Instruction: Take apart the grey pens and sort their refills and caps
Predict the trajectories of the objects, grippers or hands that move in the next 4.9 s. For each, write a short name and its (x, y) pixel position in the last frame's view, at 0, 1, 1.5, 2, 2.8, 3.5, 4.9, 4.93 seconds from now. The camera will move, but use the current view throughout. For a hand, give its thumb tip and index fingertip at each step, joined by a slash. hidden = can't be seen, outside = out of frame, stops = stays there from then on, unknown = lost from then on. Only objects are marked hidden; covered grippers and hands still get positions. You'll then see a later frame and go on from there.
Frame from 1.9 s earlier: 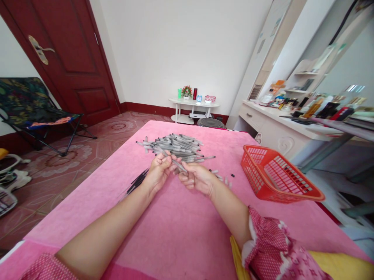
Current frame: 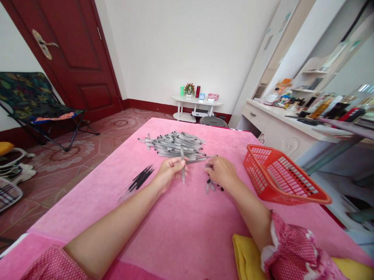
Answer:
left hand: (186, 162)/(188, 161) (182, 160)/(183, 158) (181, 159)/(182, 159) (180, 159)/(181, 159) (181, 159)/(182, 159) (177, 155)/(177, 159) (179, 150)/(182, 153) (180, 151)/(183, 154)
right hand: (208, 168)/(209, 169) (198, 159)/(197, 170) (196, 162)/(195, 171) (194, 166)/(196, 168) (194, 165)/(194, 169) (200, 163)/(199, 165) (183, 160)/(183, 168) (183, 162)/(183, 169)

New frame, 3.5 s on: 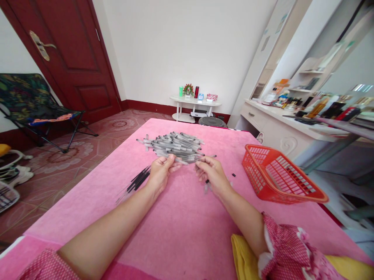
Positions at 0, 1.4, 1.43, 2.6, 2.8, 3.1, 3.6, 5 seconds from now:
grey pen: hidden hidden hidden hidden hidden (185, 158) (183, 156) (192, 155)
left hand: (175, 155)/(176, 159) (177, 150)/(180, 153) (178, 151)/(181, 154) (187, 172)/(182, 183) (174, 171)/(168, 178) (171, 170)/(164, 175) (181, 155)/(185, 153) (183, 160)/(186, 151)
right hand: (198, 163)/(197, 165) (181, 160)/(181, 168) (181, 163)/(181, 169) (223, 172)/(224, 175) (209, 169)/(209, 171) (192, 161)/(188, 158) (186, 163)/(186, 164) (201, 158)/(201, 159)

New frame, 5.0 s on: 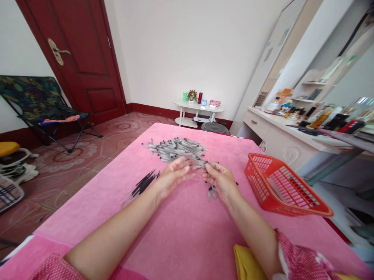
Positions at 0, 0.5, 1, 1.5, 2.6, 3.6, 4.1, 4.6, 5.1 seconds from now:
grey pen: (197, 163) (193, 168) (191, 169) (191, 168) (190, 169) (190, 174) (208, 173) (229, 159) (223, 165)
black ink refill: hidden hidden hidden hidden hidden hidden (198, 184) (143, 163) (146, 175)
left hand: (188, 167)/(191, 158) (185, 164)/(187, 161) (184, 163)/(185, 162) (184, 164)/(185, 162) (184, 165)/(186, 163) (189, 168)/(192, 170) (198, 182)/(198, 191) (136, 170)/(134, 173) (148, 176)/(139, 179)
right hand: (205, 166)/(205, 167) (201, 168)/(200, 178) (197, 172)/(199, 174) (198, 173)/(199, 175) (198, 173)/(197, 178) (202, 172)/(199, 173) (215, 163)/(214, 166) (237, 153)/(234, 155) (231, 155)/(227, 155)

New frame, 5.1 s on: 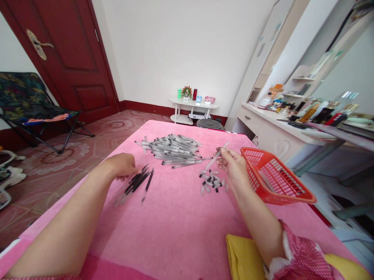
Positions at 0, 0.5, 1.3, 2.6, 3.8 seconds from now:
grey pen: (215, 159) (253, 145) hidden hidden hidden
grey pen: hidden hidden (182, 162) (199, 160) (204, 161)
left hand: (141, 173)/(132, 177) (149, 179)/(146, 170) (183, 182)/(181, 182) (186, 173)/(190, 175) (194, 182)/(189, 193)
right hand: (222, 149)/(219, 149) (258, 138)/(257, 134) (194, 166)/(186, 163) (193, 163)/(192, 163) (214, 150)/(211, 155)

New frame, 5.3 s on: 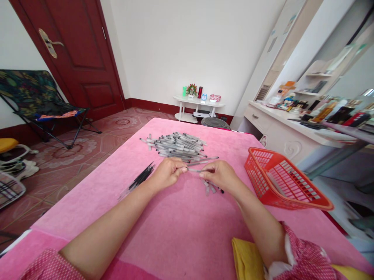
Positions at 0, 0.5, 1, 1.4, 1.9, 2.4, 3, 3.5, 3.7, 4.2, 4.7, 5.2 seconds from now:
grey pen: (195, 170) (198, 163) (200, 161) (199, 162) (198, 162) (197, 162) (199, 156) (207, 157) (205, 159) (209, 156) (206, 161) (206, 164)
left hand: (188, 169)/(183, 178) (184, 164)/(182, 172) (186, 164)/(184, 173) (184, 164)/(183, 172) (182, 160)/(180, 174) (180, 159)/(180, 172) (178, 156)/(178, 168) (201, 177)/(198, 159) (192, 166)/(189, 154) (189, 163)/(190, 161) (193, 172)/(194, 174) (197, 178)/(202, 182)
right hand: (200, 173)/(206, 177) (206, 161)/(209, 154) (216, 150)/(213, 161) (209, 156)/(211, 159) (207, 160)/(209, 159) (207, 158)/(209, 161) (217, 152)/(218, 155) (214, 154)/(215, 155) (214, 154)/(215, 157) (220, 151)/(221, 153) (209, 155)/(212, 158) (206, 159)/(209, 163)

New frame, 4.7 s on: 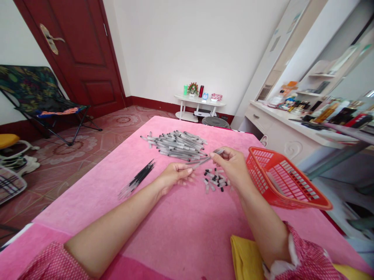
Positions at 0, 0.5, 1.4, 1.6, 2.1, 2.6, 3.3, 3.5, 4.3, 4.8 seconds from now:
grey pen: (206, 159) (206, 162) (223, 152) (212, 159) (209, 161) (211, 162) (211, 161) (223, 156) (223, 152) (304, 138)
black ink refill: hidden hidden hidden hidden hidden hidden (197, 173) (199, 171) (129, 171) (147, 165)
left hand: (193, 170)/(195, 172) (198, 175)/(202, 180) (195, 171)/(197, 173) (190, 165)/(200, 171) (190, 164)/(198, 174) (195, 176)/(196, 175) (196, 177)/(195, 178) (195, 177)/(194, 179) (113, 183)/(111, 185) (146, 177)/(143, 180)
right hand: (210, 153)/(213, 156) (206, 156)/(209, 161) (222, 146)/(227, 155) (213, 152)/(217, 159) (212, 151)/(216, 159) (217, 151)/(219, 159) (219, 150)/(221, 158) (233, 147)/(233, 155) (236, 145)/(234, 152) (305, 128)/(309, 128)

